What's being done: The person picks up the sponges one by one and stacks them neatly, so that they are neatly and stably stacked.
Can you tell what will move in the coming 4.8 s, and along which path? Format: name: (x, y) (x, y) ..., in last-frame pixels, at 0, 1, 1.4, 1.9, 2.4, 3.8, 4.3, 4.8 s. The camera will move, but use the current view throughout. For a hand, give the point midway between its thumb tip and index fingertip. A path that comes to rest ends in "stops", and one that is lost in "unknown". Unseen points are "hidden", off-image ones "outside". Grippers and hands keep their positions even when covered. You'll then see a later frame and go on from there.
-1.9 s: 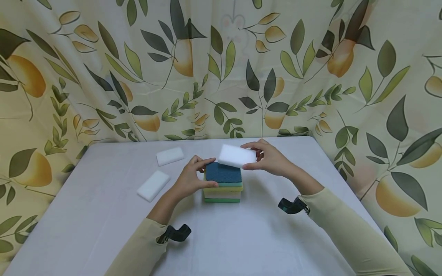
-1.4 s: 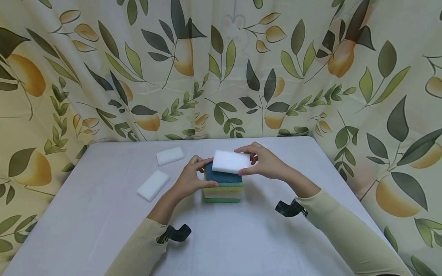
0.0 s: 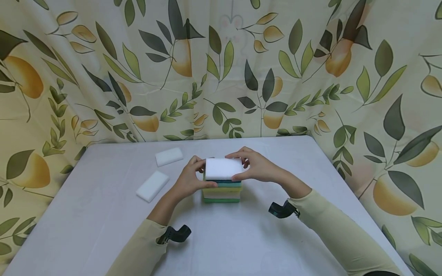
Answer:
left hand: (224, 172) (224, 170) (221, 170) (207, 169) (180, 171) (159, 186) stops

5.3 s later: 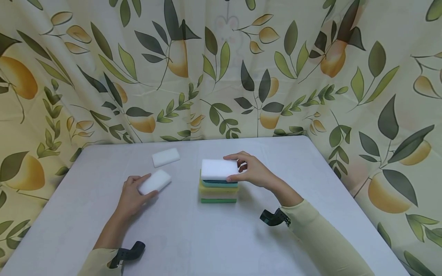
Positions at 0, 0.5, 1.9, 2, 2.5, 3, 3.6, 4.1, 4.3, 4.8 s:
white sponge: (155, 183) (159, 178) (173, 163) (174, 162) (180, 157) (185, 155) (187, 154) (193, 154) (197, 156) (205, 158)
left hand: (161, 183) (166, 178) (180, 164) (181, 163) (186, 159) (189, 156) (192, 155) (199, 156) (203, 157) (211, 158)

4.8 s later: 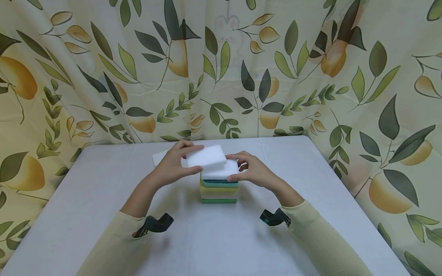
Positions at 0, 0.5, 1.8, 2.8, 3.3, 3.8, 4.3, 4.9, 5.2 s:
white sponge: (206, 158) (213, 160) (221, 164) stops
left hand: (211, 158) (219, 160) (226, 162) (227, 162) (227, 163) (228, 163) (227, 163) (227, 163) (223, 162)

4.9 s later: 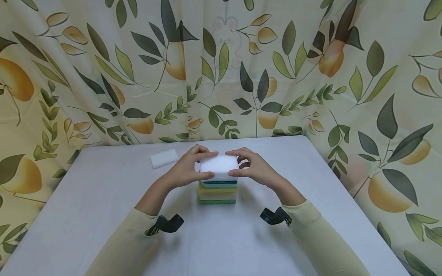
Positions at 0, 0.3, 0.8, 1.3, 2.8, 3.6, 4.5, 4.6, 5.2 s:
left hand: (224, 164) (220, 163) (195, 156) (176, 151) (167, 158) (166, 159) (168, 159) stops

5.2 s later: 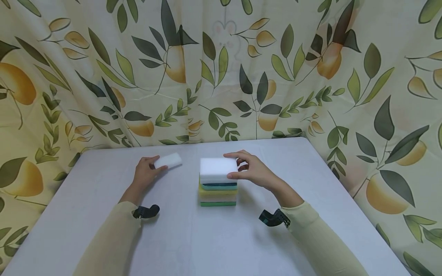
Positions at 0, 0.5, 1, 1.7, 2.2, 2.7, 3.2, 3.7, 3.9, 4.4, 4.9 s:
white sponge: (168, 162) (169, 162) (170, 160) (172, 158) (173, 157) (174, 154) (178, 151) (182, 148) (183, 147) (190, 145) (198, 147)
left hand: (170, 161) (172, 161) (172, 159) (175, 158) (176, 156) (178, 154) (182, 151) (186, 148) (187, 147) (194, 146) (202, 148)

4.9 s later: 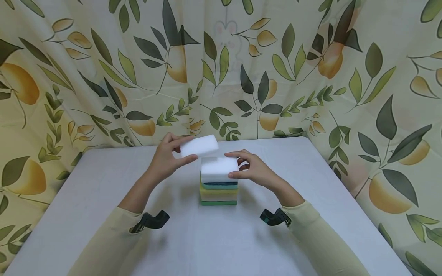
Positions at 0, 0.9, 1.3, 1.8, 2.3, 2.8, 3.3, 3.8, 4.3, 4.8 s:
white sponge: (220, 167) (220, 169) (220, 171) (220, 174) stops
white sponge: (199, 146) (212, 151) (217, 153) (220, 158) (221, 161) stops
left hand: (203, 148) (215, 152) (220, 155) (223, 158) (224, 161) stops

